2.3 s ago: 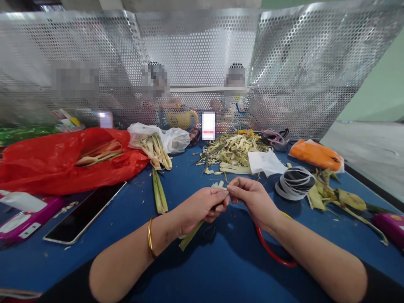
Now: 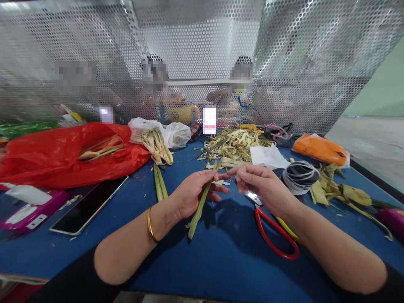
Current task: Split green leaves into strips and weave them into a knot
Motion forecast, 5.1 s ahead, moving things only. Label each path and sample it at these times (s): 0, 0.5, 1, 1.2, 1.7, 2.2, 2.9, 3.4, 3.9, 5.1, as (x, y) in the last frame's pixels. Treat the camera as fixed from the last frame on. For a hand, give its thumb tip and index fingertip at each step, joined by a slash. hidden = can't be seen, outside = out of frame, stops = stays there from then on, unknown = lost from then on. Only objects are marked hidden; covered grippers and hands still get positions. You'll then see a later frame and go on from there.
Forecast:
bunch of green leaf strips: (202, 203) (201, 208) (193, 205) (190, 202) (191, 200) (197, 209) (196, 211) (213, 209) (217, 179) (226, 182)
left hand: (220, 173)/(217, 182) (223, 177)/(223, 185) (219, 176)/(214, 184) (214, 171)/(210, 179) (214, 172)/(211, 179) (224, 182)/(221, 192) (223, 185)/(221, 194) (232, 205)/(228, 218) (218, 181)/(219, 190) (226, 184)/(228, 191)
right hand: (238, 173)/(236, 180) (235, 173)/(238, 182) (245, 163)/(248, 171) (231, 182)/(232, 188) (229, 180)/(224, 172) (222, 187)/(221, 189) (236, 176)/(237, 183) (231, 185)/(236, 191) (228, 190)/(228, 198) (228, 186)/(229, 190)

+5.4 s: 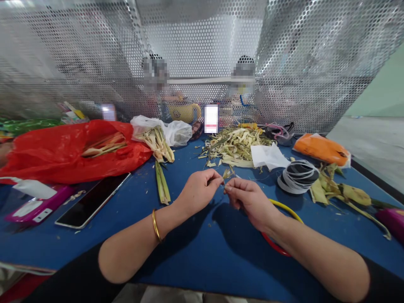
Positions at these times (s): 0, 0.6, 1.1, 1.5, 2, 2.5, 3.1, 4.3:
bunch of green leaf strips: (224, 177) (175, 201) (233, 194) (213, 172) (177, 198) (196, 215) (200, 214) (203, 212)
left hand: (222, 180)/(222, 187) (220, 185)/(222, 192) (233, 196)/(232, 205) (222, 176)/(222, 183) (218, 194)/(222, 203) (233, 186)/(226, 194) (230, 184)/(224, 190) (225, 182)/(230, 186)
right hand: (225, 186)/(230, 194) (229, 196)/(225, 203) (232, 181)/(235, 185) (229, 187)/(229, 194) (230, 195)/(225, 202) (228, 186)/(234, 192) (230, 187)/(227, 195) (230, 180)/(228, 185)

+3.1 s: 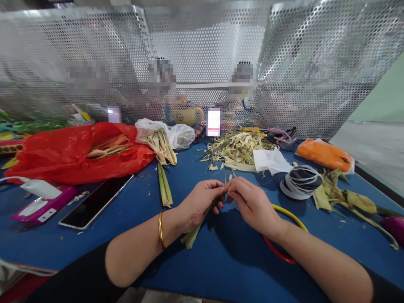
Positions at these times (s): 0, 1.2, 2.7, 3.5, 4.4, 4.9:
bunch of green leaf strips: (202, 218) (206, 216) (207, 222) (205, 227) (211, 235) (208, 242)
left hand: (233, 188)/(227, 194) (227, 186)/(232, 190) (225, 192)/(228, 189) (229, 190)/(228, 194) (232, 188)/(227, 193) (231, 193)/(228, 198)
right hand: (232, 191)/(230, 200) (232, 184)/(231, 189) (227, 191)/(229, 195) (229, 194)/(226, 194) (232, 195)/(226, 195) (232, 191)/(232, 191)

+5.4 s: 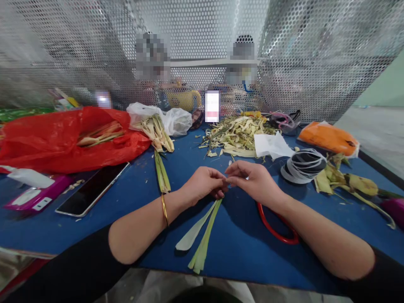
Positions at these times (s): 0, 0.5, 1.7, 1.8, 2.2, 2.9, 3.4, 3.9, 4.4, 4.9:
bunch of green leaf strips: (208, 229) (209, 230) (211, 227) (211, 227) (211, 228) (212, 225) (207, 224) (210, 224) (210, 222) (196, 209)
left hand: (231, 182)/(228, 186) (230, 187)/(231, 190) (232, 181)/(227, 183) (232, 180)/(227, 183) (232, 181)/(227, 183) (231, 184)/(227, 181) (230, 184)/(226, 182) (229, 183)/(225, 181) (228, 185)/(226, 182) (220, 182)/(224, 181)
right hand: (228, 179)/(227, 176) (229, 176)/(228, 173) (232, 182)/(232, 186) (233, 179)/(233, 184) (231, 185)/(228, 187) (232, 188)/(231, 191) (231, 179)/(225, 177) (229, 185)/(231, 188) (233, 180)/(224, 173) (234, 183)/(223, 180)

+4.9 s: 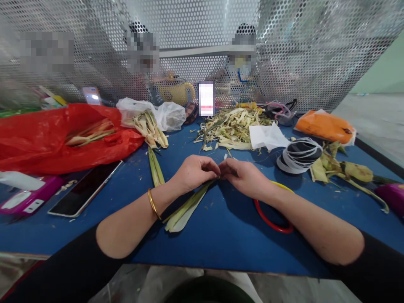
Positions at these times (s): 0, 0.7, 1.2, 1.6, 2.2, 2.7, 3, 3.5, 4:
left hand: (215, 176)/(219, 175) (215, 172)/(218, 172) (219, 171)/(221, 172) (219, 170)/(220, 171) (220, 170)/(220, 171) (221, 170)/(220, 171) (221, 170)/(220, 171) (214, 165)/(213, 168) (216, 162)/(214, 166)
right hand: (229, 176)/(218, 174) (228, 174)/(218, 171) (226, 173)/(221, 174) (228, 171)/(226, 175) (223, 168)/(224, 172) (227, 165)/(225, 169) (228, 169)/(227, 174) (230, 167)/(230, 172) (221, 172)/(222, 176)

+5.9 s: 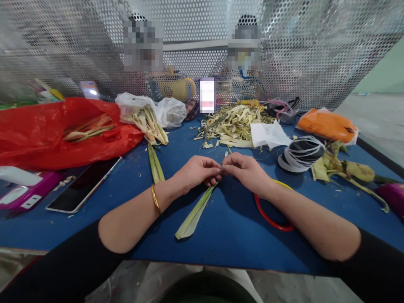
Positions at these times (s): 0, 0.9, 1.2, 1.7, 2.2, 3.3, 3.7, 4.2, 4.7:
right hand: (223, 166)/(225, 171) (227, 171)/(223, 171) (224, 176)/(225, 179) (226, 172)/(226, 176) (228, 174)/(226, 178) (228, 170)/(227, 175) (223, 170)/(226, 175) stops

